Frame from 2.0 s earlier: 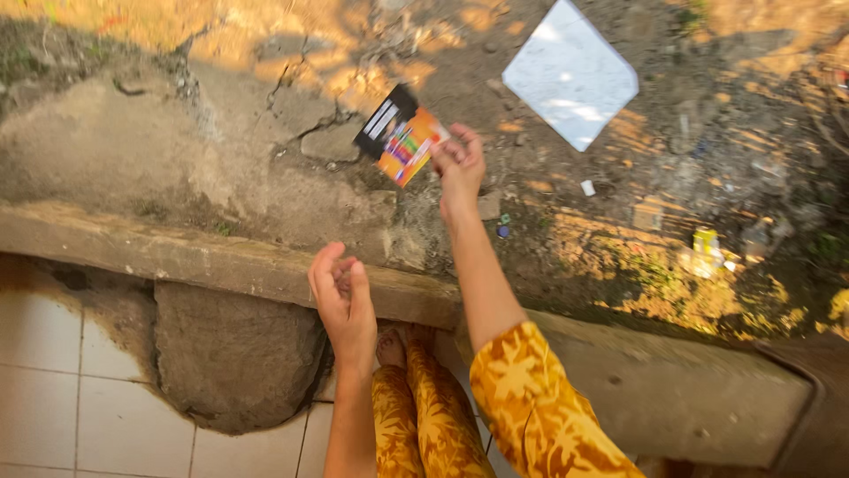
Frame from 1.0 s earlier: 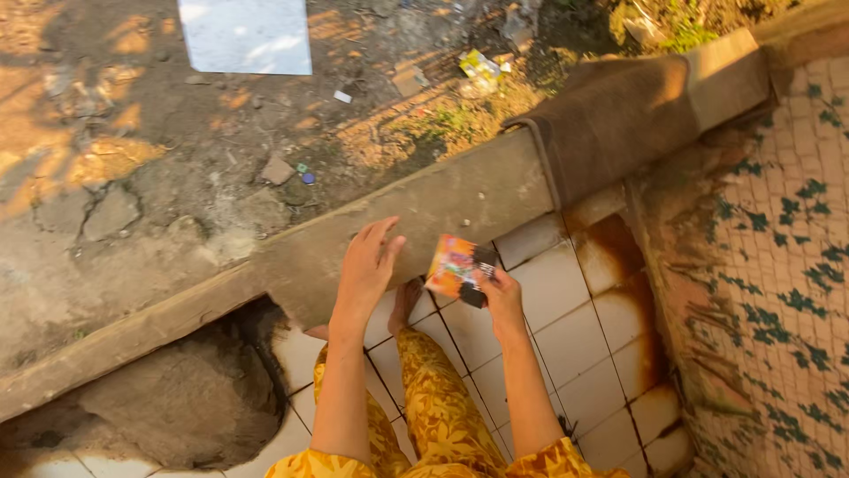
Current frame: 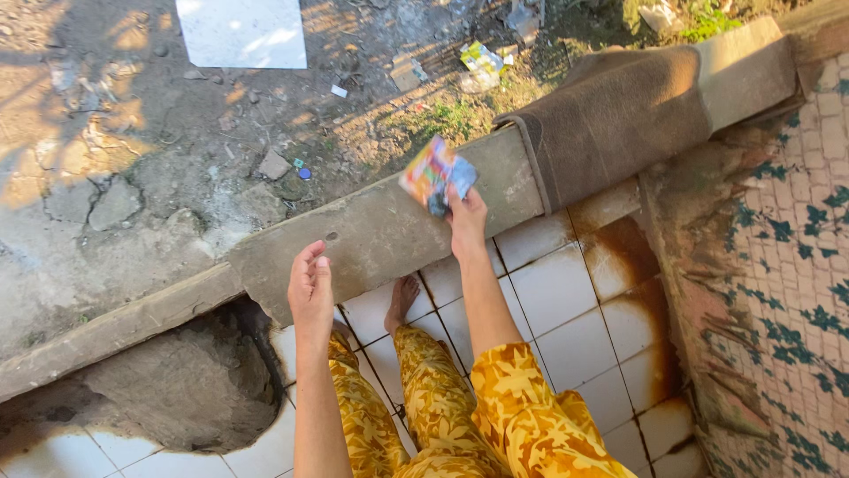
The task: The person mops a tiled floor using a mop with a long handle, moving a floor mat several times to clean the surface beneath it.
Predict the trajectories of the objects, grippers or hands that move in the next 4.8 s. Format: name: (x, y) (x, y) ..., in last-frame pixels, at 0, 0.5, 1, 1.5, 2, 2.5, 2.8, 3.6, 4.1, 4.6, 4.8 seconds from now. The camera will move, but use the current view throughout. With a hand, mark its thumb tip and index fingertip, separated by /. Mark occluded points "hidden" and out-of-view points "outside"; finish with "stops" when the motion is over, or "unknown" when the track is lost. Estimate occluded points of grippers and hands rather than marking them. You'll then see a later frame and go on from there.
orange and black packet: (438, 177) (463, 138) hidden hidden hidden hidden hidden hidden hidden hidden hidden
long-handled string mop: hidden hidden (561, 465) (561, 465) (561, 465) (561, 465) (561, 465) (546, 455) (634, 473) outside outside
left hand: (323, 260)/(321, 245) (400, 299)/(391, 276) (438, 452)/(461, 437) outside outside outside outside outside outside outside outside
right hand: (451, 189)/(450, 181) (448, 271)/(442, 291) (461, 460)/(500, 440) outside outside outside outside outside outside outside outside

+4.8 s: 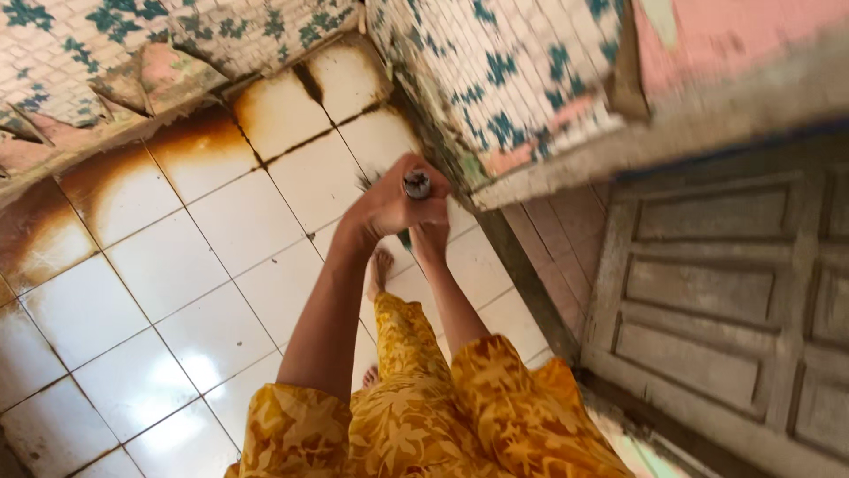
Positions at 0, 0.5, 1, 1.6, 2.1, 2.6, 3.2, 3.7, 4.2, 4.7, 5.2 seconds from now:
long-handled string mop: (409, 212) (452, 337) (401, 292) (502, 368) (330, 376) (498, 379) (295, 439) (282, 407) (385, 312) (137, 469) (208, 431)
left hand: (434, 212)/(409, 201) (422, 471)/(417, 474) outside outside outside outside outside outside outside outside outside
right hand: (407, 205)/(419, 194) (427, 366)/(433, 372) (399, 373)/(405, 371) (494, 448)/(499, 450) outside (473, 462)/(485, 468) outside outside (285, 461)/(300, 449) outside outside

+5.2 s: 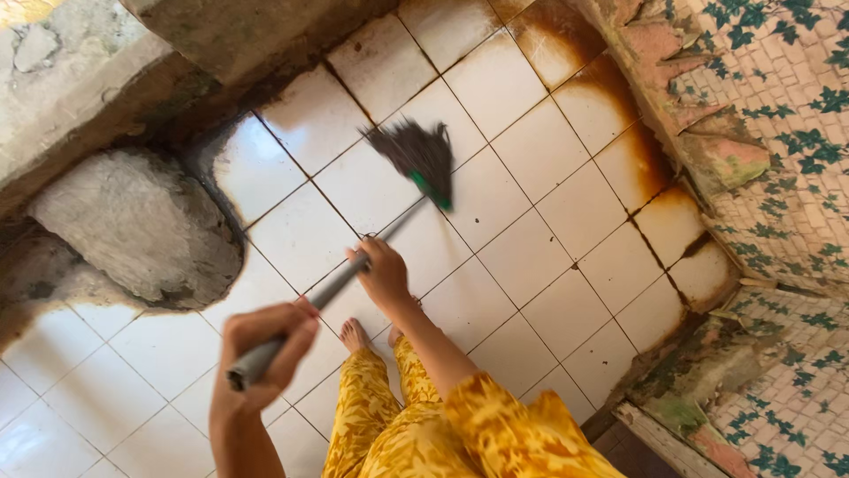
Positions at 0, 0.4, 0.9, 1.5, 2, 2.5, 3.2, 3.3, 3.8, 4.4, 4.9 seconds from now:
long-handled string mop: (409, 212) (448, 277) (203, 115) (386, 373) (417, 441) (140, 310) outside outside outside outside outside
left hand: (302, 313)/(305, 326) (346, 325)/(335, 318) (80, 221)/(80, 242) (237, 422)/(237, 404) outside outside outside outside outside outside outside
right hand: (347, 252)/(361, 255) (398, 281)/(406, 289) (192, 176)/(203, 179) (329, 351)/(329, 354) (365, 403)/(370, 416) (104, 306)/(113, 315) (292, 470)/(291, 476) outside (322, 477)/outside (193, 456)/(199, 452) outside

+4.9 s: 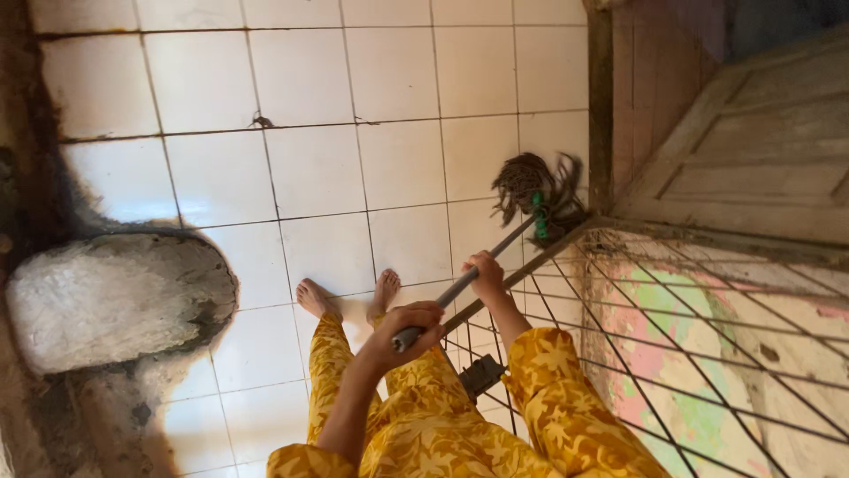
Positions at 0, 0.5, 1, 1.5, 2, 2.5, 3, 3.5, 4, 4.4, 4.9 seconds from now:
long-handled string mop: (519, 230) (240, 257) (126, 126) outside outside outside outside outside outside (138, 44) (138, 44)
left hand: (440, 332)/(434, 324) (228, 448)/outside (82, 323)/(65, 315) outside outside outside outside outside outside unknown
right hand: (460, 264)/(466, 269) (235, 325)/(251, 323) (175, 225)/(173, 218) outside/(34, 80) outside outside outside outside outside unknown

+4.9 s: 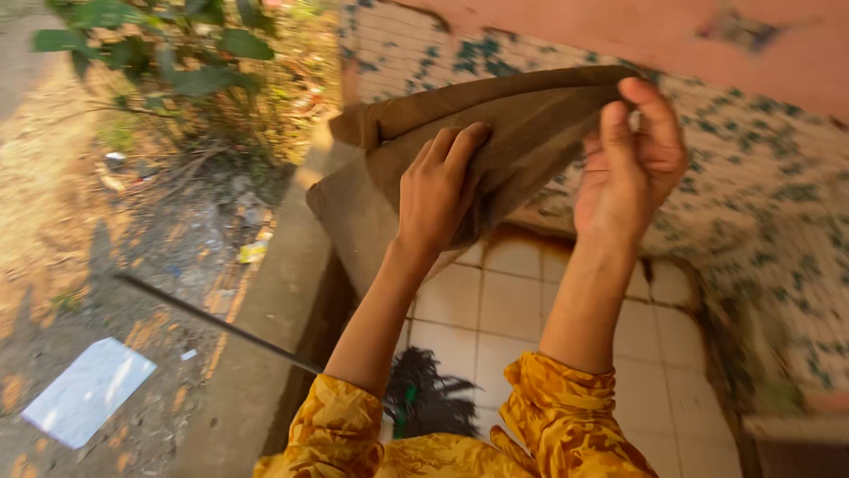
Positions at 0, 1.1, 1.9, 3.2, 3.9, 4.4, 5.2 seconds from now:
brown rectangular floor mat: (458, 153) outside outside outside outside outside outside
left hand: (473, 163)/(480, 124) outside outside outside outside outside (484, 467)/(474, 448)
right hand: (615, 111)/(633, 87) outside outside outside outside outside outside

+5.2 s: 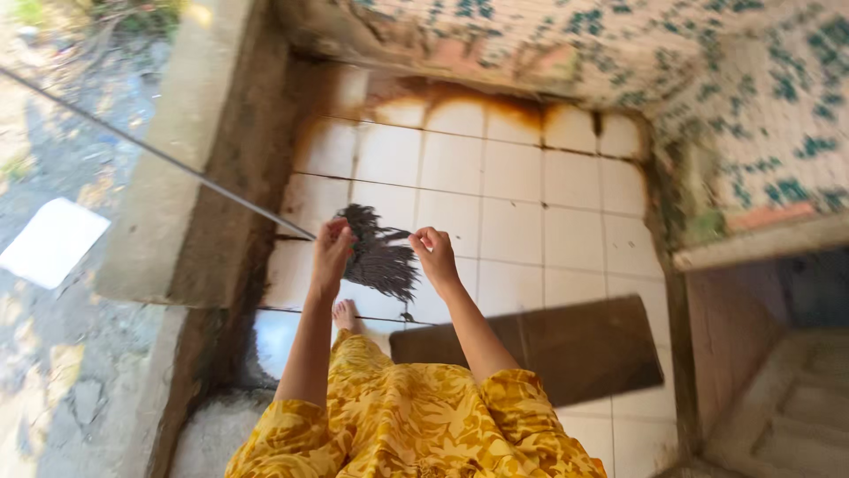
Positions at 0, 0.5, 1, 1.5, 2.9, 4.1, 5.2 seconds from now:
long-handled string mop: (308, 235) (308, 235) (249, 195) (262, 162) (515, 225) (614, 178) (526, 185)
left hand: (348, 230)/(345, 221) (158, 141)/(139, 138) (112, 115)/(58, 136) (193, 130)/(189, 139) (466, 272)/(463, 269) (609, 223)/(600, 219) (514, 220)/(508, 227)
right hand: (411, 239)/(415, 241) (226, 98)/(236, 92) (199, 92)/(209, 88) (244, 196)/(250, 203) (442, 274)/(455, 280) (568, 237)/(573, 238) (489, 229)/(502, 232)

